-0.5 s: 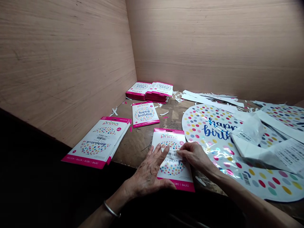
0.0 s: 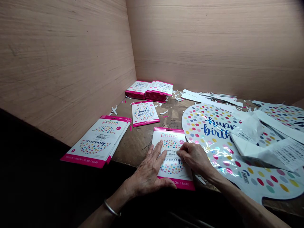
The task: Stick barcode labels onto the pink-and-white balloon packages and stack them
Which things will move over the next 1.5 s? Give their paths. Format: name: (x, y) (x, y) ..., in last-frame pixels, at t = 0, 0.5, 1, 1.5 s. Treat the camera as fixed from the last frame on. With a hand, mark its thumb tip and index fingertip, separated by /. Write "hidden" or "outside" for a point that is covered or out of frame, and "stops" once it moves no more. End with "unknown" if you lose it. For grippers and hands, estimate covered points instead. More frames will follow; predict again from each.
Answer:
banded bundle of pink-and-white balloon packages: (171, 158) (172, 158) (166, 179) (102, 142)
white barcode label: (171, 154) (171, 155) (166, 173) (101, 139)
left hand: (175, 189)/(167, 150) (174, 181)/(164, 153) (152, 203)/(157, 182) (59, 167)/(90, 145)
right hand: (180, 152)/(181, 155) (180, 151)/(186, 144) (178, 163)/(177, 155) (176, 150)/(174, 146)

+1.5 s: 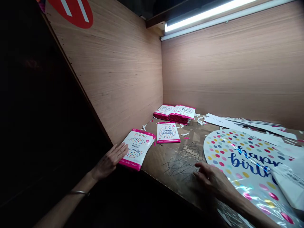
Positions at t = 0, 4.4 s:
banded bundle of pink-and-white balloon packages: (136, 149) (129, 145)
bunch of pink-and-white happy birthday packages: (168, 132) (205, 140)
right hand: (196, 171)/(194, 167) (207, 148)/(203, 144)

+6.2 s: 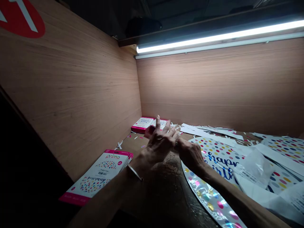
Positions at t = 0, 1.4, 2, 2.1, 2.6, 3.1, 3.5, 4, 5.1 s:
bunch of pink-and-white happy birthday packages: (164, 136) (171, 164) (175, 168) (175, 167) (174, 168) (175, 168) (175, 167) (174, 166) (179, 190)
long white paper strip: hidden (210, 142) (205, 141) (204, 141) (201, 134) (182, 150) (179, 155) (177, 152) (184, 173)
right hand: (180, 149)/(176, 149) (175, 164)/(173, 164) (188, 139)/(191, 139) (187, 138)/(190, 139) (187, 130)/(189, 131) (183, 149)/(190, 153) (182, 155)/(188, 158) (180, 152)/(185, 156) unknown

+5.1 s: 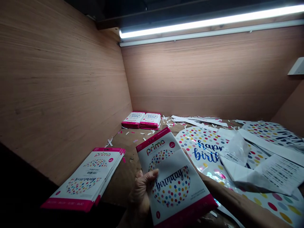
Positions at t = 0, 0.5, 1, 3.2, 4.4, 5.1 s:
bunch of pink-and-white happy birthday packages: (172, 179) (161, 167) (156, 182) (163, 188) (171, 182) (162, 196)
long white paper strip: (175, 163) (178, 156) (180, 150) (162, 175) (167, 178) (157, 188)
left hand: (158, 172)/(152, 171) (149, 164)/(146, 153) (148, 176)/(148, 170) (152, 181)/(148, 175) (139, 180)/(146, 183) (145, 191)/(147, 192)

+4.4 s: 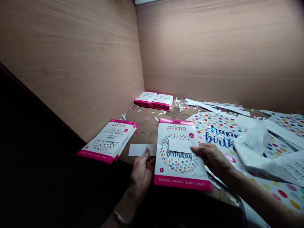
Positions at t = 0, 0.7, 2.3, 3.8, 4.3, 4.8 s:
bunch of pink-and-white happy birthday packages: (180, 153) (169, 163) (170, 163) hidden hidden (170, 162)
long white paper strip: (181, 147) (168, 157) (166, 156) hidden hidden (171, 157)
left hand: (150, 148)/(155, 151) (155, 157)/(155, 158) (165, 188)/(163, 157) unknown
right hand: (190, 150)/(193, 152) (177, 163)/(172, 160) (174, 169)/(171, 166) unknown

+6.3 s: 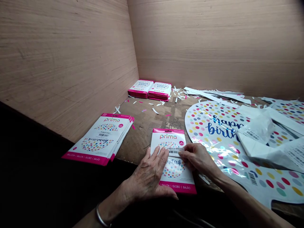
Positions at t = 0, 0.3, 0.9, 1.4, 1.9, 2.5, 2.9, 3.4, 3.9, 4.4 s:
bunch of pink-and-white happy birthday packages: (171, 160) (172, 160) (172, 159) (172, 159) (171, 160) (170, 161) (169, 181) (171, 184) (173, 181) (173, 180)
long white paper strip: (171, 155) (172, 154) (171, 154) (171, 154) (171, 154) (168, 155) (167, 171) (168, 174) (168, 173) (169, 171)
right hand: (179, 152)/(182, 158) (191, 149)/(191, 139) (178, 149)/(179, 150) (181, 150)/(183, 153) (182, 151)/(183, 145) (177, 178)/(167, 159) (179, 205)/(166, 180) (159, 183)/(159, 185) (163, 171)/(155, 157) (163, 171)/(156, 159)

